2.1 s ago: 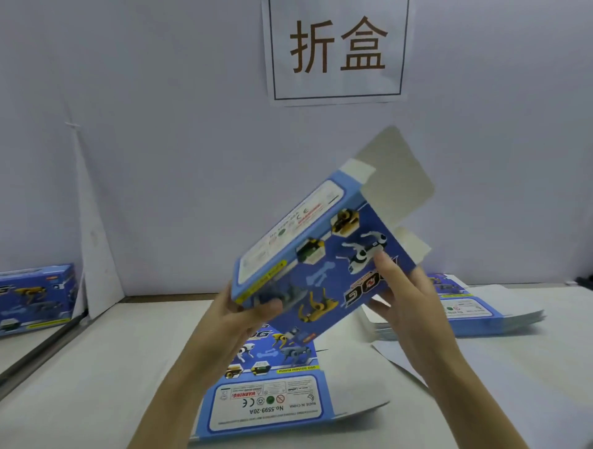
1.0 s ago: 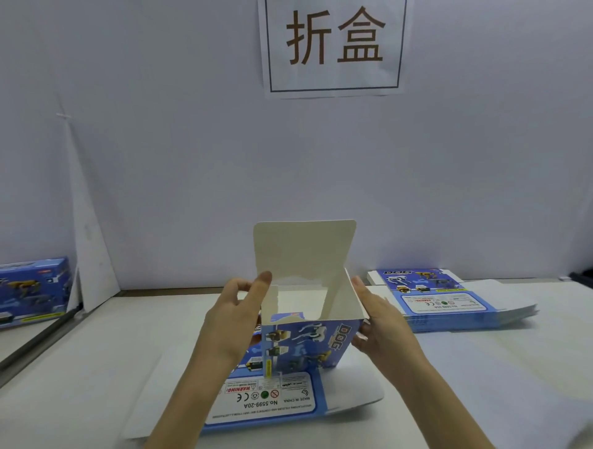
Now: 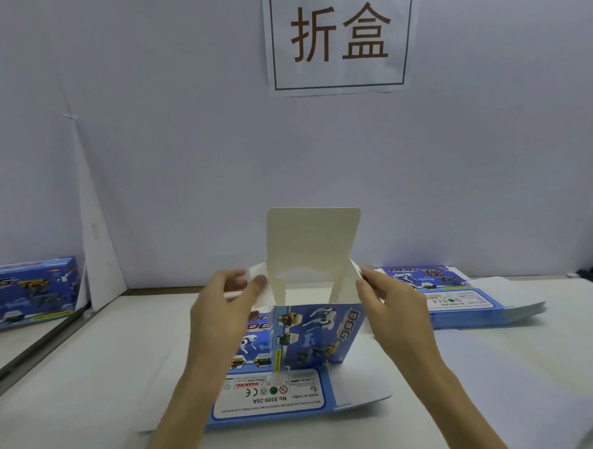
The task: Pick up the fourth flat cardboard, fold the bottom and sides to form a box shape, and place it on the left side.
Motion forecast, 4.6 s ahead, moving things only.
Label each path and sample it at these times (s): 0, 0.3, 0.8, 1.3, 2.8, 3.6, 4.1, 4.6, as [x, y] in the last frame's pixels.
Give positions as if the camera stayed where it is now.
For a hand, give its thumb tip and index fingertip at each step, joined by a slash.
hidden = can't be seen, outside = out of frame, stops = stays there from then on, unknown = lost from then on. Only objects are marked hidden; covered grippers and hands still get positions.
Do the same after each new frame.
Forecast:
blue robot-dog toy box: [313, 324] [306, 328] [308, 317] [303, 325] [309, 328] [307, 331] [297, 328] [315, 318]
left hand: [262, 279]/[250, 274] [256, 273]/[252, 276] [299, 323]/[232, 248] [289, 322]/[287, 305] [323, 348]/[297, 287] [359, 343]/[308, 286] [348, 324]/[284, 270] [311, 330]/[293, 308]
right hand: [362, 275]/[352, 270] [354, 277]/[347, 281] [351, 282]/[359, 259] [357, 270]/[370, 248] [361, 249]/[359, 245] [323, 223]/[314, 217] [341, 209]/[343, 191] [332, 321]/[336, 286]

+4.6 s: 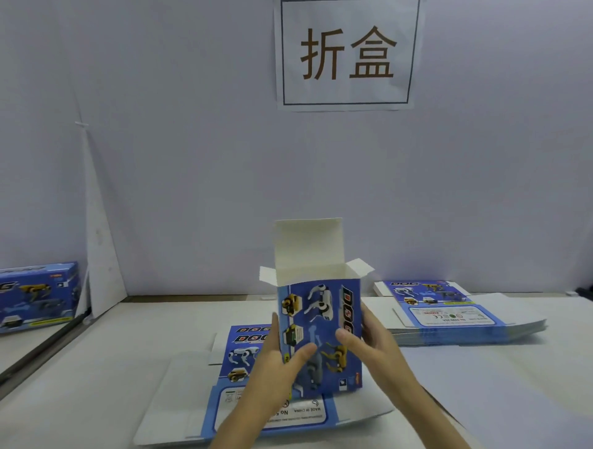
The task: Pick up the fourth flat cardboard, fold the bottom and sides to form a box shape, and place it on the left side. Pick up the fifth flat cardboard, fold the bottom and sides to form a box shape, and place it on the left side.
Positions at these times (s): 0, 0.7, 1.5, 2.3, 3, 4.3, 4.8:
blue robot-dog toy box: [319, 331] [315, 331] [336, 286] [320, 276] [17, 325] stops
blue robot-dog toy box: [259, 382] [259, 382] [259, 382] [259, 382] [259, 382] [273, 393] [274, 392]
left hand: [314, 343]/[296, 320] [297, 339]/[297, 341] [305, 324]/[283, 265] [288, 303]/[283, 267] [222, 310]/[225, 298] [285, 436]/[286, 384] [286, 414]/[291, 384]
right hand: [336, 334]/[339, 300] [321, 346]/[336, 308] [347, 321]/[350, 289] [350, 284]/[339, 263] [285, 386]/[277, 367] [308, 424]/[303, 398] [309, 418]/[305, 404]

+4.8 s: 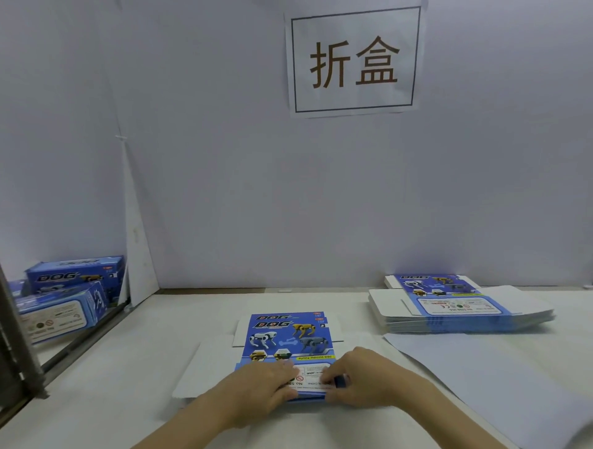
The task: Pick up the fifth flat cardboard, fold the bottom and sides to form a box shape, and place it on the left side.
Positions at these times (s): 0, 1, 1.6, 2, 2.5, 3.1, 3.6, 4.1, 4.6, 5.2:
blue robot-dog toy box: [289, 359] [322, 266] [330, 279] [329, 281] [331, 280] [331, 277] [322, 273] [331, 264] [350, 278] [365, 287]
left hand: [301, 386]/[305, 363] [277, 255]/[257, 225] [309, 276]/[284, 258] [295, 278]/[276, 262] [297, 275]/[278, 260] [301, 271]/[267, 243] [293, 268]/[295, 265] [325, 292]/[294, 244] [324, 325]/[302, 249] [344, 338]/[332, 260]
right hand: [321, 389]/[317, 379] [352, 265]/[374, 231] [358, 270]/[350, 274] [365, 275]/[355, 269] [368, 273]/[359, 267] [361, 270]/[352, 261] [353, 266]/[378, 225] [396, 244]/[362, 259] [423, 267]/[364, 271] [396, 283]/[372, 271]

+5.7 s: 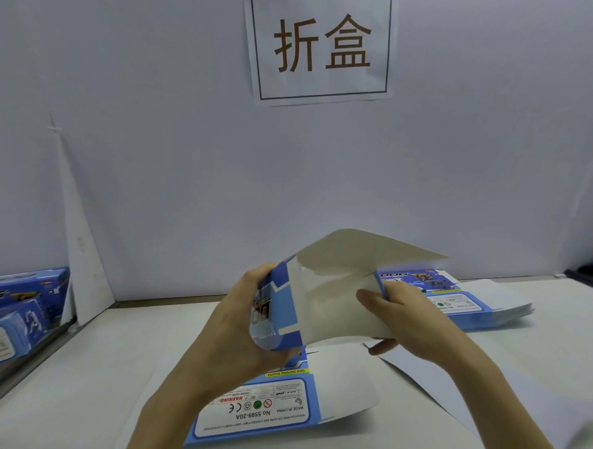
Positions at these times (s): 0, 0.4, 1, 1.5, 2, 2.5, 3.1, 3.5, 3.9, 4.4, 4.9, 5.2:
blue robot-dog toy box: [324, 305] [317, 302] [325, 298] [305, 306] [312, 302] [285, 277] [286, 287] [297, 303] [313, 300] [297, 286] [292, 285] [283, 284]
left hand: [303, 355]/[287, 273] [300, 345]/[278, 259] [294, 315]/[297, 267] [266, 295]/[280, 292] [272, 280]/[283, 273] [315, 322]/[269, 249] [306, 349]/[249, 237] [318, 375]/[274, 248] [328, 375]/[291, 242] [316, 360]/[270, 230] [316, 357]/[258, 225] [301, 357]/[257, 230]
right hand: [353, 290]/[350, 309] [351, 289]/[350, 311] [365, 279]/[380, 307] [350, 288]/[360, 305] [353, 292]/[350, 287] [330, 289]/[353, 323] [370, 250]/[365, 249] [343, 317]/[328, 319] [363, 314]/[331, 303] [357, 288]/[330, 285] [363, 315]/[324, 296] [364, 268]/[352, 266]

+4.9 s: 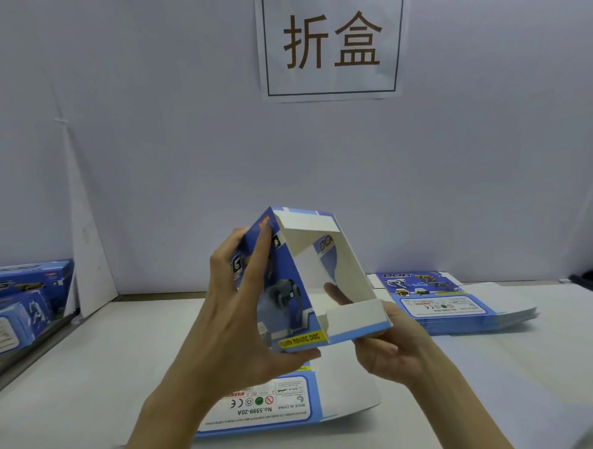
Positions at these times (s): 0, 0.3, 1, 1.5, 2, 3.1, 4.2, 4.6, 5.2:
blue robot-dog toy box: [298, 282] [289, 281] [288, 296] [282, 297] [278, 294] [276, 299] [273, 304] [277, 302] [284, 298]
left hand: [321, 355]/[266, 221] [306, 354]/[265, 226] [316, 362]/[288, 242] [321, 357]/[293, 247] [317, 352]/[287, 241] [323, 353]/[279, 235] [325, 347]/[286, 240] [331, 351]/[290, 244] [334, 355]/[295, 241]
right hand: [370, 314]/[329, 294] [370, 267]/[358, 265] [404, 254]/[405, 234] [416, 243]/[386, 240] [386, 256]/[367, 257] [361, 267]/[346, 233] [300, 326]/[313, 241] [300, 319]/[304, 246] [315, 316]/[310, 243]

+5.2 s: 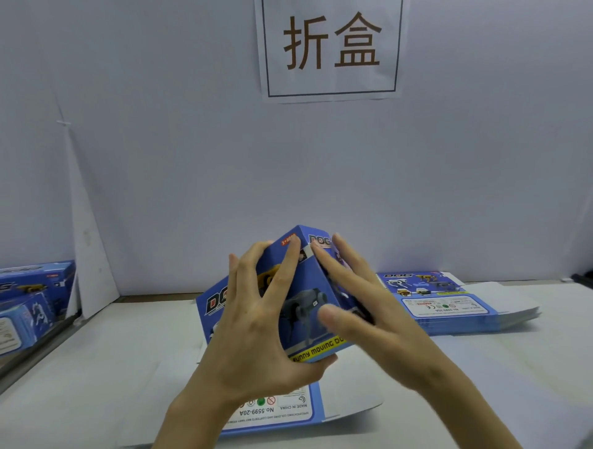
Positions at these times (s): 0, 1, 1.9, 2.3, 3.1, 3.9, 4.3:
blue robot-dog toy box: [285, 298] [315, 269] [317, 316] [328, 304] [323, 312] [308, 343] [312, 344]
left hand: [335, 355]/[296, 241] [326, 288]/[320, 260] [271, 283]/[271, 245] [320, 301]/[298, 247] [306, 302]/[312, 300] [294, 361]/[275, 293] [297, 358]/[282, 299]
right hand: [316, 315]/[310, 242] [291, 309]/[342, 219] [342, 299]/[330, 274] [353, 277]/[354, 230] [364, 277]/[359, 248] [352, 275]/[337, 257] [364, 289]/[353, 261]

